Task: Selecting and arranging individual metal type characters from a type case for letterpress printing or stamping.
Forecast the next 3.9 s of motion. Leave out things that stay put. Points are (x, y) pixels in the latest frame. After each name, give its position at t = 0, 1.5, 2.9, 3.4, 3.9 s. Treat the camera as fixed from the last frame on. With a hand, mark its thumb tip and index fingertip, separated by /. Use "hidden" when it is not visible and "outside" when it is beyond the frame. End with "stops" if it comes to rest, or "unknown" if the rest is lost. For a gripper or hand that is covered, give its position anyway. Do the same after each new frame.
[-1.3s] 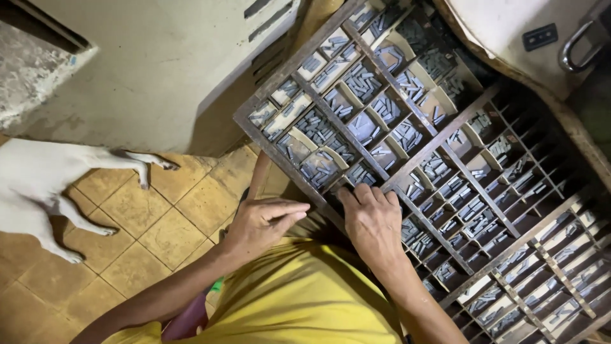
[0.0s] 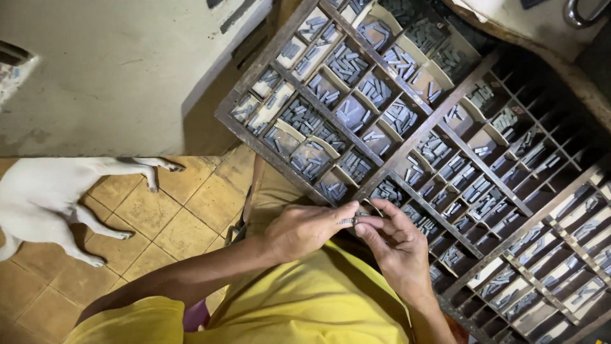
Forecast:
row of metal type: (346, 221) hidden hidden hidden (292, 186)
left hand: (347, 226)/(353, 204) (344, 243)/(353, 218) (292, 186)/(294, 165) (302, 200)/(307, 190) (294, 195)/(290, 182)
right hand: (360, 232)/(369, 200) (350, 249)/(362, 238) (312, 171)/(313, 165) (316, 202)/(313, 196) (318, 159)/(320, 156)

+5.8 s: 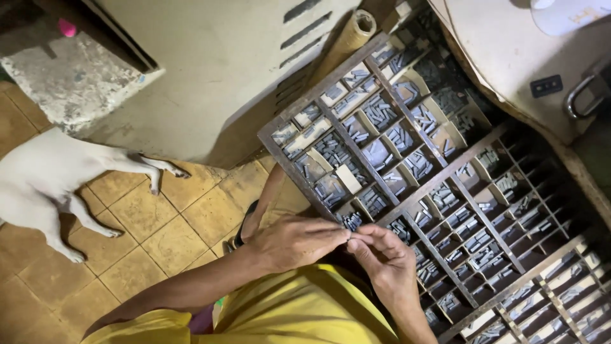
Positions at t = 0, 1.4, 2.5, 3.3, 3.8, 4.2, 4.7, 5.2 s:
row of metal type: hidden (348, 225) (326, 227) (327, 226) (312, 229) hidden hidden hidden
metal type piece: (349, 235) (369, 223) hidden hidden hidden hidden hidden hidden
metal type piece: hidden hidden hidden hidden hidden hidden (335, 203) (338, 229)
left hand: (334, 241)/(345, 236) (348, 232)/(352, 216) (319, 229)/(334, 220) (320, 226)/(333, 219) (308, 229)/(320, 220) (300, 223)/(313, 223) (310, 209)/(323, 204) (308, 237)/(332, 231)
right hand: (352, 248)/(355, 232) (381, 229)/(377, 220) (346, 182)/(353, 187) (343, 183)/(353, 181) (345, 179)/(354, 168) (322, 194)/(325, 198) (342, 218)/(342, 204) (338, 244)/(338, 233)

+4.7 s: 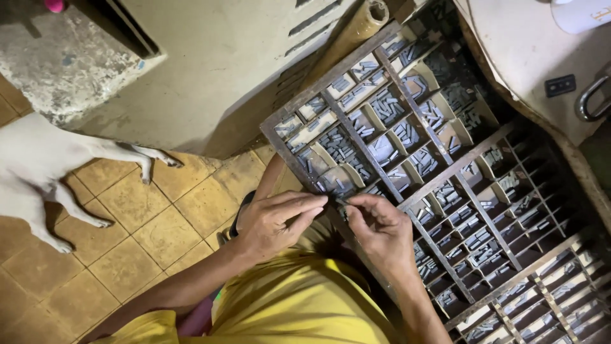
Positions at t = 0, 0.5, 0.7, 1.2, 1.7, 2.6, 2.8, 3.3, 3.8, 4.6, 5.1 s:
row of metal type: hidden hidden hidden hidden hidden (333, 220) (334, 221) (325, 218) (317, 216) hidden hidden
metal type piece: (341, 202) (343, 228) (337, 226) hidden hidden hidden hidden hidden hidden hidden hidden
left hand: (315, 207)/(330, 202) (311, 234)/(337, 230) (321, 238)/(333, 221) (304, 209)/(316, 205) (314, 207)/(325, 206) (331, 219)/(342, 205) (329, 225)/(337, 211) (320, 240)/(333, 229) (314, 218)/(321, 203) (317, 218)/(328, 218) (331, 230)/(335, 218)
right hand: (348, 217)/(349, 203) (343, 243)/(344, 232) (338, 235)/(337, 233) (336, 198)/(336, 195) (328, 202)/(330, 196) (354, 217)/(350, 212) (357, 220)/(349, 218) (360, 226)/(348, 214) (337, 206)/(347, 198) (364, 228)/(365, 221) (369, 236)/(373, 222)

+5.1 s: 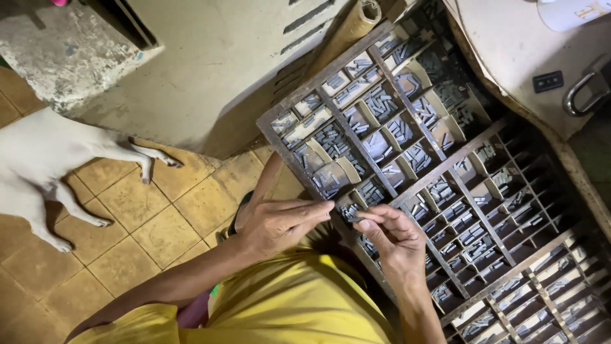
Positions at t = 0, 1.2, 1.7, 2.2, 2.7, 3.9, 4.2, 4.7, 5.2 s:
row of metal type: hidden (314, 209) hidden hidden hidden (333, 222) (312, 214) (309, 205) (291, 190)
left hand: (325, 221)/(329, 208) (309, 207)/(325, 197) (307, 203)/(318, 199) (303, 197)/(314, 190) (303, 198)/(314, 191) (316, 224)/(333, 216) (313, 223)/(316, 205) (309, 208)/(310, 192) (296, 194)/(295, 179)
right hand: (363, 226)/(366, 212) (330, 199)/(334, 196) (327, 200)/(327, 197) (341, 196)/(345, 195) (329, 200)/(339, 199) (343, 222)/(333, 226) (355, 202)/(346, 206) (329, 203)/(335, 209) (337, 191)/(336, 198)

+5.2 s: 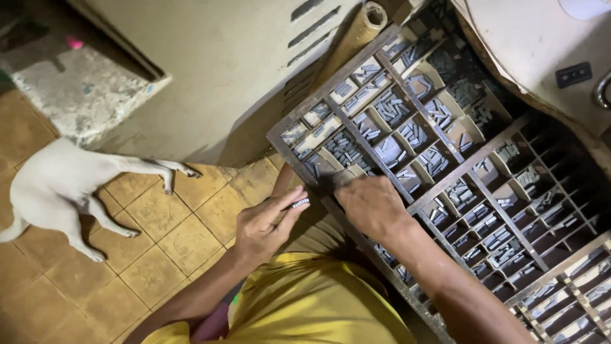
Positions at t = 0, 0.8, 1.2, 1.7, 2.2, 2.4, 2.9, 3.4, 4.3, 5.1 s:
row of metal type: (300, 203) (299, 192) (300, 192) (306, 197) (306, 201) (304, 200) (302, 195) (301, 195) hidden (366, 224)
left hand: (305, 206)/(303, 192) (304, 200)/(298, 181) (305, 200)/(299, 181) (309, 203)/(308, 185) (309, 209)/(305, 190) (308, 207)/(305, 188) (303, 200)/(304, 188) (302, 200)/(303, 187) (362, 214)/(377, 207) (364, 224)/(371, 213)
right hand: (348, 200)/(347, 207) (382, 223)/(379, 218) (346, 189)/(344, 181) (393, 212)/(387, 211) (397, 216)/(392, 220) (392, 210)/(384, 218) (334, 197)/(330, 198) (335, 203)/(334, 197) (395, 234)/(401, 216) (384, 233)/(385, 214)

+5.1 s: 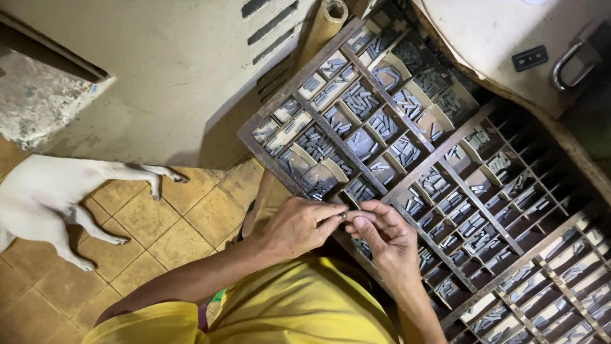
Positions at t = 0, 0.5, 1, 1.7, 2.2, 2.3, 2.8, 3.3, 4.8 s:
row of metal type: (342, 216) hidden hidden hidden hidden hidden (304, 193) (316, 211) hidden
left hand: (340, 216)/(347, 205) (303, 224)/(308, 203) (306, 222)/(315, 200) (297, 230)/(305, 219) (297, 227)/(297, 223) (299, 223)/(306, 210) (301, 207)/(306, 185) (308, 217)/(313, 206) (407, 6)/outside
right hand: (358, 224)/(358, 205) (346, 185)/(348, 180) (333, 171)/(339, 177) (301, 178)/(303, 173) (307, 176)/(300, 177) (309, 160)/(304, 175) (319, 202)/(313, 208) (319, 213)/(313, 213) unknown

